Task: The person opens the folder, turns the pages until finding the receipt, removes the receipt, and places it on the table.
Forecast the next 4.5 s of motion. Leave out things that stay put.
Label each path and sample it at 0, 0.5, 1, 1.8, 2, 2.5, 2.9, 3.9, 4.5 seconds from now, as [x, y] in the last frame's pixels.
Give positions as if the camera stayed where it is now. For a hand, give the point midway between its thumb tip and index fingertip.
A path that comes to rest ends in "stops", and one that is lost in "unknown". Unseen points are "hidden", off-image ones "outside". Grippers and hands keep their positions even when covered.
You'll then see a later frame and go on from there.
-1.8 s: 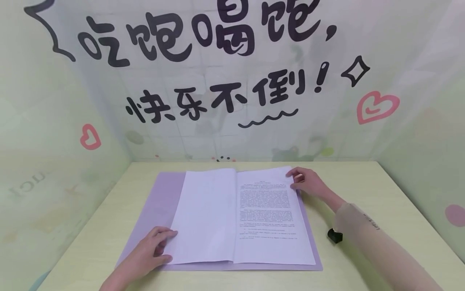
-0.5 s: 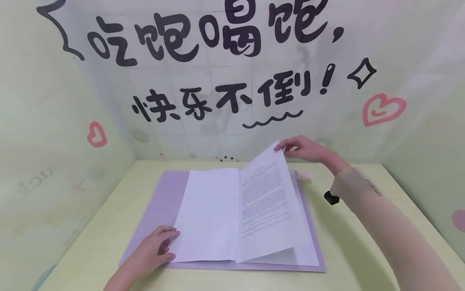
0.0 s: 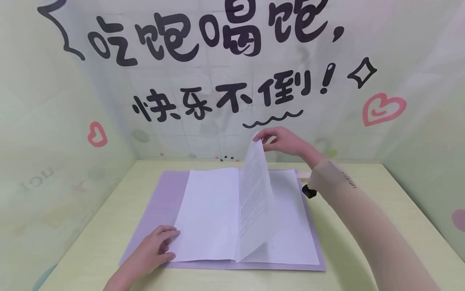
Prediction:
white page with dense printed paragraphs: [255, 198] [237, 197] [222, 203] [204, 211] [204, 213] [206, 214] stops
right hand: [251, 146] [227, 143] [206, 148] [189, 172] [189, 177] [190, 184] [190, 185] [191, 188] [192, 190]

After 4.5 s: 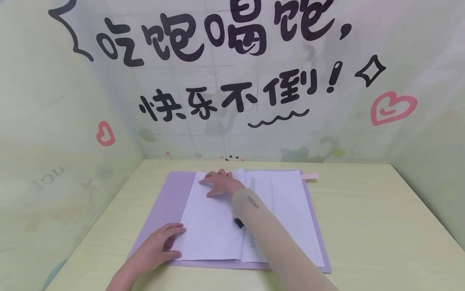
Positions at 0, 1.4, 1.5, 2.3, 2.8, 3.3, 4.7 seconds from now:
right hand: [197, 189] [200, 185] [202, 183] [240, 165] [266, 165] [283, 169] [292, 184]

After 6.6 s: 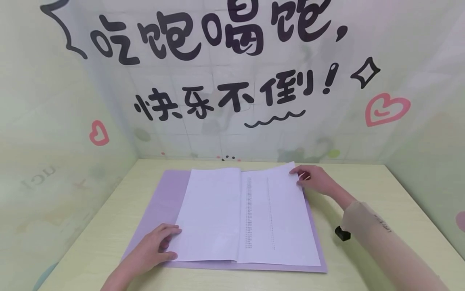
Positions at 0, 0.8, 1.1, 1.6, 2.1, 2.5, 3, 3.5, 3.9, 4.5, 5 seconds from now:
white page with a narrow column of print: [275, 213] [275, 209] [268, 205] [261, 200] [244, 198] [234, 201] [216, 206] [207, 211] [206, 213] [208, 217] [208, 217]
right hand: [288, 179] [285, 163] [276, 157] [261, 147] [240, 143] [223, 143] [201, 153] [192, 166] [189, 175] [191, 185] [191, 187]

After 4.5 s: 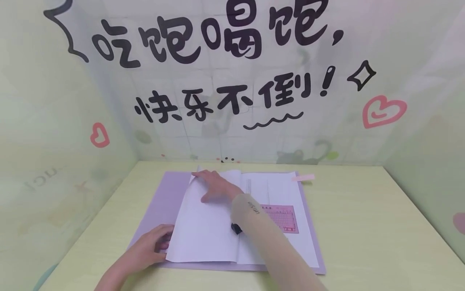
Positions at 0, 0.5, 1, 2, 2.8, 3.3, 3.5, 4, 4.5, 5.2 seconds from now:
right hand: [191, 186] [191, 189] [191, 189] [192, 196] [191, 196] [195, 194] [199, 189] [225, 182] [249, 193] [282, 209]

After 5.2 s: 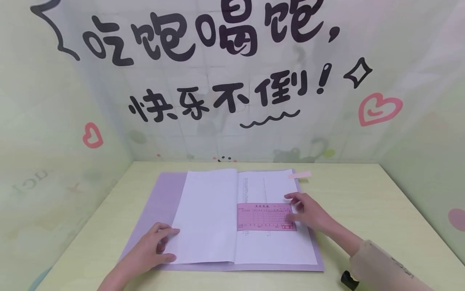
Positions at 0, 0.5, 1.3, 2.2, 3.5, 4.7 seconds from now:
pink paper receipt: [266, 217] [266, 218] [266, 217] [266, 216] [287, 206] [339, 207]
right hand: [279, 208] [283, 215] [282, 218] [281, 212] [304, 203] [354, 203]

